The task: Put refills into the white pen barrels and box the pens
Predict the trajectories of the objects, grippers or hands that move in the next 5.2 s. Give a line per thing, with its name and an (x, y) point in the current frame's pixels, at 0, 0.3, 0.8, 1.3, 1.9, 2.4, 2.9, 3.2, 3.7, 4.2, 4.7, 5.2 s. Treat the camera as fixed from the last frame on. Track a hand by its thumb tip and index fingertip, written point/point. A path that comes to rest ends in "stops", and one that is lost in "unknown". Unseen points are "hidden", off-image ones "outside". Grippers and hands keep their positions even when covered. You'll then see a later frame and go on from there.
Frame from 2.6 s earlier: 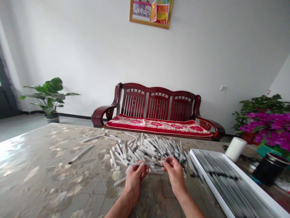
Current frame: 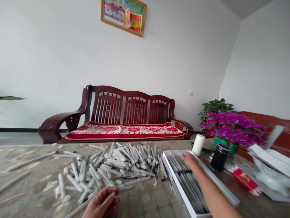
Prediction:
white pen barrel: hidden hidden hidden (133, 161) (115, 189) (116, 177) (113, 181) (112, 182) (114, 184) (112, 185) (113, 186) (114, 195)
black pen refill: hidden hidden hidden hidden hidden hidden (140, 167) (138, 179) (136, 180) (140, 179) (140, 178) (140, 187)
left hand: (117, 191)/(117, 191) (116, 187)/(115, 187) (116, 187)/(115, 188) (117, 186)/(116, 187) (110, 182)/(113, 189) (115, 184)/(120, 182) (113, 186)/(113, 181) (111, 187)/(112, 182) (110, 191)/(114, 183) (109, 190)/(113, 183) (109, 192)/(115, 184) (109, 197)/(116, 193)
right hand: (182, 157)/(183, 160) (180, 154)/(177, 154) (134, 161)/(136, 158) (140, 164)/(138, 165) (121, 193)/(119, 193) (144, 164)/(148, 171) (146, 167)/(146, 171) (146, 180)/(146, 183) (148, 180)/(148, 186) (153, 177)/(152, 181) (154, 177)/(153, 181) (152, 182)/(153, 186)

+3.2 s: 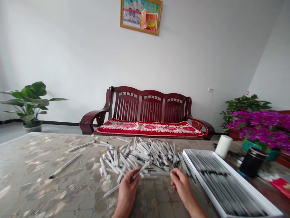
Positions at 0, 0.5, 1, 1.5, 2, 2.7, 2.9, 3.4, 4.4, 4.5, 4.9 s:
white pen barrel: (141, 170) (142, 172) (141, 173) (142, 173) (144, 181) (156, 169) (153, 179) (141, 175) stops
black pen refill: (162, 171) (161, 172) (164, 171) (164, 170) (165, 178) hidden hidden hidden hidden hidden hidden
left hand: (141, 174)/(140, 170) (140, 177)/(142, 171) (139, 176)/(141, 171) (139, 177)/(143, 172) (140, 182)/(145, 180) (142, 172)/(135, 161) (150, 176)/(150, 179) (144, 173)/(141, 175) (147, 173)/(145, 173) stops
right hand: (170, 173)/(170, 176) (172, 173)/(172, 179) (177, 171)/(176, 175) (178, 171)/(177, 175) (177, 176)/(177, 179) (168, 175)/(163, 173) (159, 180)/(155, 179) (187, 176)/(181, 174) (153, 173)/(154, 173) stops

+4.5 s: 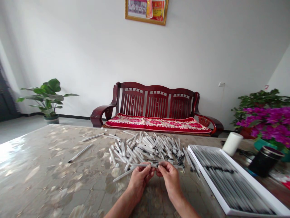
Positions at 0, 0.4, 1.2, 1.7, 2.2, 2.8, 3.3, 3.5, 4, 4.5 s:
white pen barrel: (143, 165) (145, 166) (154, 153) (152, 156) (153, 158) (153, 158) (156, 159) (160, 157) (163, 166) (153, 157)
left hand: (153, 165)/(150, 165) (152, 166)/(150, 166) (162, 150)/(159, 153) (159, 154)/(156, 157) (159, 156)/(156, 158) (160, 157)/(158, 159) (163, 157)/(160, 160) (165, 158)/(163, 160) (164, 159)/(164, 164) (157, 153)/(156, 155)
right hand: (158, 165)/(159, 165) (157, 165)/(157, 165) (165, 146)/(163, 155) (160, 152)/(160, 158) (163, 154)/(162, 162) (164, 155)/(163, 162) (165, 154)/(163, 163) (170, 152)/(170, 163) (182, 155)/(180, 156) (185, 165)/(185, 165)

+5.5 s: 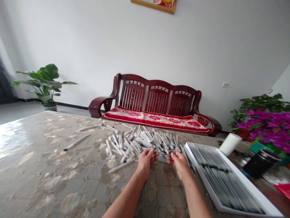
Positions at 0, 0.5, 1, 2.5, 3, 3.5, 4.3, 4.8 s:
white pen barrel: (151, 151) (152, 151) (154, 152) (147, 149) (151, 150) (154, 152) (178, 145) (207, 147)
left hand: (155, 147)/(153, 151) (154, 147)/(152, 151) (157, 149)/(154, 151) (151, 146)/(149, 149) (154, 147)/(152, 150) (156, 149)/(154, 150) (160, 154)/(158, 151) (157, 151)/(155, 150)
right hand: (169, 152)/(169, 152) (165, 152)/(164, 151) (164, 152)/(163, 153) (169, 152)/(167, 151) (165, 153)/(162, 152) (162, 153)/(162, 156) (186, 141)/(183, 144) (203, 143)/(204, 149)

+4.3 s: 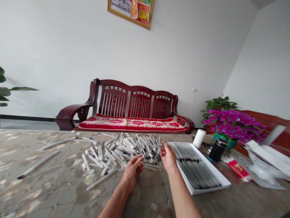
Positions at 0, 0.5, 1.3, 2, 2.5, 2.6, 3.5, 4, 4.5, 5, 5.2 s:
white pen barrel: (159, 147) (183, 144) hidden hidden hidden hidden hidden hidden hidden hidden hidden
white pen barrel: hidden hidden (145, 162) (141, 161) (132, 157) (128, 157) (125, 157) (123, 158) (126, 158) (139, 157) (132, 155)
left hand: (143, 158)/(141, 156) (140, 156)/(138, 155) (137, 157)/(136, 160) (138, 154)/(144, 164) (131, 152)/(131, 155) (127, 154)/(127, 156) (125, 156)/(124, 156) (123, 156)/(122, 157) (129, 153)/(127, 155) (141, 155)/(139, 158) (135, 154)/(133, 155)
right hand: (165, 142)/(163, 145) (180, 141)/(181, 146) (155, 164)/(152, 164) (145, 158)/(141, 157) (151, 155)/(147, 153) (150, 159)/(148, 160) (152, 157)/(150, 158) (153, 161)/(150, 163) (155, 160)/(151, 162) (150, 156)/(150, 160) (160, 151)/(159, 153)

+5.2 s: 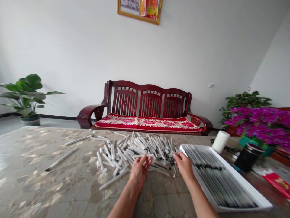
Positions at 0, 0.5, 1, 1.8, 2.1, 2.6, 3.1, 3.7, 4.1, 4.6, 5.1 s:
white pen barrel: (143, 156) (143, 155) (147, 157) (147, 158) (150, 159) (153, 160) (153, 161) (153, 161) (153, 161) (157, 171) (135, 159)
left hand: (146, 155)/(144, 157) (146, 154)/(144, 155) (150, 155)/(148, 156) (152, 156)/(150, 157) (153, 157)/(151, 158) (154, 157)/(152, 159) (155, 158)/(152, 160) (155, 159)/(152, 160) (159, 161)/(156, 160) (159, 164)/(159, 170) (141, 153)/(138, 155)
right hand: (173, 154)/(172, 156) (171, 168)/(168, 168) (162, 157)/(162, 156) (160, 157)/(159, 158) (162, 157)/(161, 165) (161, 158)/(161, 165) unknown

